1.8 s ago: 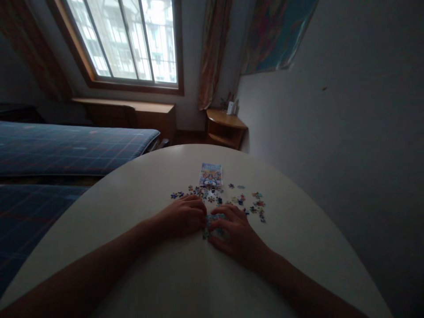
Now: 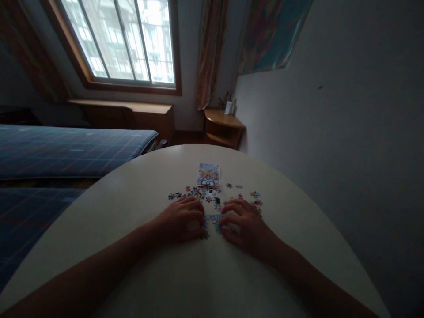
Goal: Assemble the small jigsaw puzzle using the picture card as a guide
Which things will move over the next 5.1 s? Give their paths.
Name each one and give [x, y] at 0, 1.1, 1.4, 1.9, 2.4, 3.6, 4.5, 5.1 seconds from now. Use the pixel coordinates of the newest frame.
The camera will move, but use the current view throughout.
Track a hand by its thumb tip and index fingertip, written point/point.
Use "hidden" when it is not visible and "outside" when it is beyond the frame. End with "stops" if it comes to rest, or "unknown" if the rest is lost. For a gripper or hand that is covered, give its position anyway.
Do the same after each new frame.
dark and light blue puzzle piece: [217, 201] [217, 201] [217, 201] [217, 201] [218, 212] [216, 213] [213, 225] [215, 226]
left hand: [204, 233]/[202, 226] [207, 238]/[206, 234] [207, 241]/[207, 235] [207, 244]/[210, 238] [205, 236]/[214, 228] [205, 232]/[217, 222] [204, 234]/[206, 230] [203, 235]/[213, 231]
right hand: [225, 229]/[221, 227] [222, 232]/[218, 229] [221, 219]/[217, 212] [224, 215]/[221, 214] [222, 219]/[219, 220] [221, 214]/[217, 214] [218, 228]/[214, 225] [224, 249]/[218, 230]

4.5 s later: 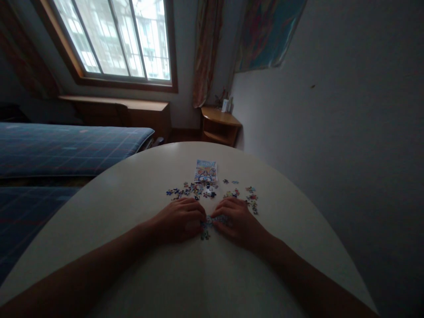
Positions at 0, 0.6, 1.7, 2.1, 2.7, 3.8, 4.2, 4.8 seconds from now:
left hand: [201, 228]/[204, 225] [200, 229]/[210, 225] [203, 236]/[212, 228] [200, 244]/[216, 232] [201, 243]/[214, 233] [190, 203]/[195, 200] [190, 203]/[192, 204] [178, 191]/[181, 188]
right hand: [215, 223]/[212, 219] [221, 242]/[215, 224] [236, 236]/[234, 231] [238, 233]/[236, 227] [242, 213]/[242, 213] [260, 189]/[254, 188] [255, 196]/[255, 198] [253, 201]/[254, 203]

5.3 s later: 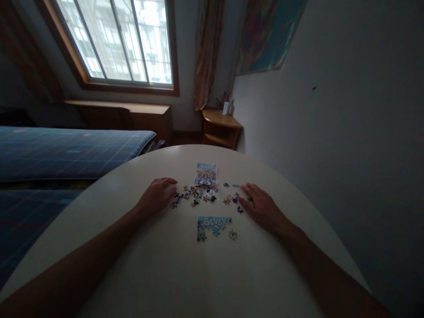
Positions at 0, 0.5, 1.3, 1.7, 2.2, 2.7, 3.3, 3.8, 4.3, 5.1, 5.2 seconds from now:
dark multicolored puzzle piece: [195, 202] [195, 202] [195, 202] [195, 202] [195, 202] [195, 202] [195, 202] [197, 202] [199, 201] [203, 205] [206, 209]
left hand: [175, 188]/[176, 184] [184, 203]/[190, 190] [185, 201]/[191, 201] [186, 203]/[191, 204] [187, 209]/[197, 207] [188, 208]/[199, 198] [187, 213]/[204, 195] [196, 209]/[200, 196] [194, 209]/[202, 202] [203, 209]/[201, 207] [206, 214]/[203, 210]
right hand: [239, 198]/[241, 187] [236, 208]/[234, 193] [235, 210]/[233, 192] [235, 209]/[233, 192] [235, 210]/[234, 192] [235, 210]/[233, 192] [234, 210]/[234, 192] [234, 210]/[233, 192] [234, 210]/[233, 192] [228, 205]/[228, 206] [221, 213]/[220, 212]

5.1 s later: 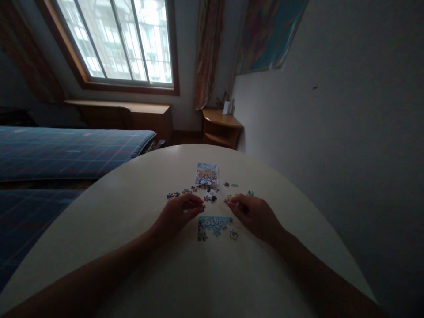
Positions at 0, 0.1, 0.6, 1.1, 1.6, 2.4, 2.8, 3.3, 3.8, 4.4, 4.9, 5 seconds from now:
dark multicolored puzzle piece: [203, 205] [207, 209] [215, 221] [222, 227] [222, 230] [224, 231] [225, 233] [225, 233] hidden hidden hidden hidden
left hand: [204, 209]/[201, 207] [207, 214]/[204, 210] [212, 227]/[214, 218] [208, 243]/[218, 240] [208, 244]/[217, 242] [205, 246]/[223, 242] [205, 247]/[221, 242] [206, 246]/[221, 242] [207, 247]/[221, 244] [206, 247]/[221, 242] [206, 248]/[223, 243] [208, 253]/[226, 241]
right hand: [229, 205]/[229, 206] [222, 213]/[221, 212] [217, 225]/[217, 225] [226, 230]/[224, 231] [227, 233]/[224, 234] [230, 232]/[226, 231] [236, 243]/[235, 231] [236, 240]/[236, 236] [235, 237]/[233, 233] [234, 236]/[230, 239] [230, 237]/[228, 241] [230, 238]/[228, 242]

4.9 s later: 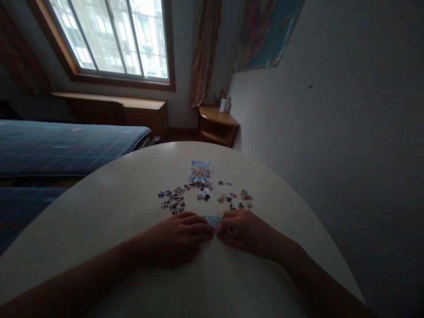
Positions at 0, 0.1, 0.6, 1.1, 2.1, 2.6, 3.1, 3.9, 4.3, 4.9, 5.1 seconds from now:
picture card: [201, 172] [201, 172] [201, 172] [201, 172] [201, 172] [201, 172] [201, 172] [192, 168] [188, 167] stops
navy blue puzzle piece: [207, 197] [207, 197] [208, 196] [214, 200] [220, 201] stops
left hand: [198, 248]/[215, 242] [200, 252]/[218, 240] [203, 253]/[216, 241] [201, 250]/[216, 240] [186, 209]/[192, 199] [178, 197]/[180, 187] [180, 197]/[180, 188] [189, 194]/[186, 179] [185, 193]/[185, 179] [164, 192]/[166, 191] [163, 195]/[167, 192]
right hand: [223, 236]/[220, 240] [223, 237]/[220, 241] [217, 214]/[205, 201] [216, 211]/[211, 205] [223, 204]/[217, 197] [229, 200]/[228, 189] [228, 200]/[228, 189] [227, 199]/[228, 189] [228, 199]/[228, 189] [236, 196]/[232, 191] [236, 196]/[233, 191]

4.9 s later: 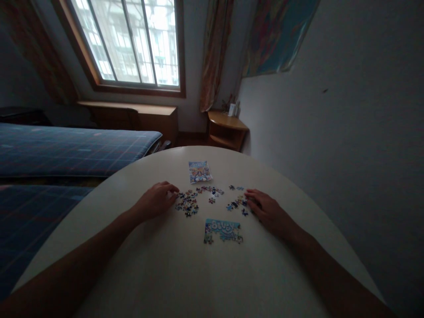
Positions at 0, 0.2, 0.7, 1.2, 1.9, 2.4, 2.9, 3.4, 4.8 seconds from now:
left hand: [177, 195]/[179, 194] [176, 197]/[180, 194] [177, 196]/[179, 193] [173, 196]/[175, 193] [185, 202]/[181, 187] [185, 205]/[185, 204] [187, 197]/[186, 200] [189, 202]/[189, 204] [201, 216]/[209, 206]

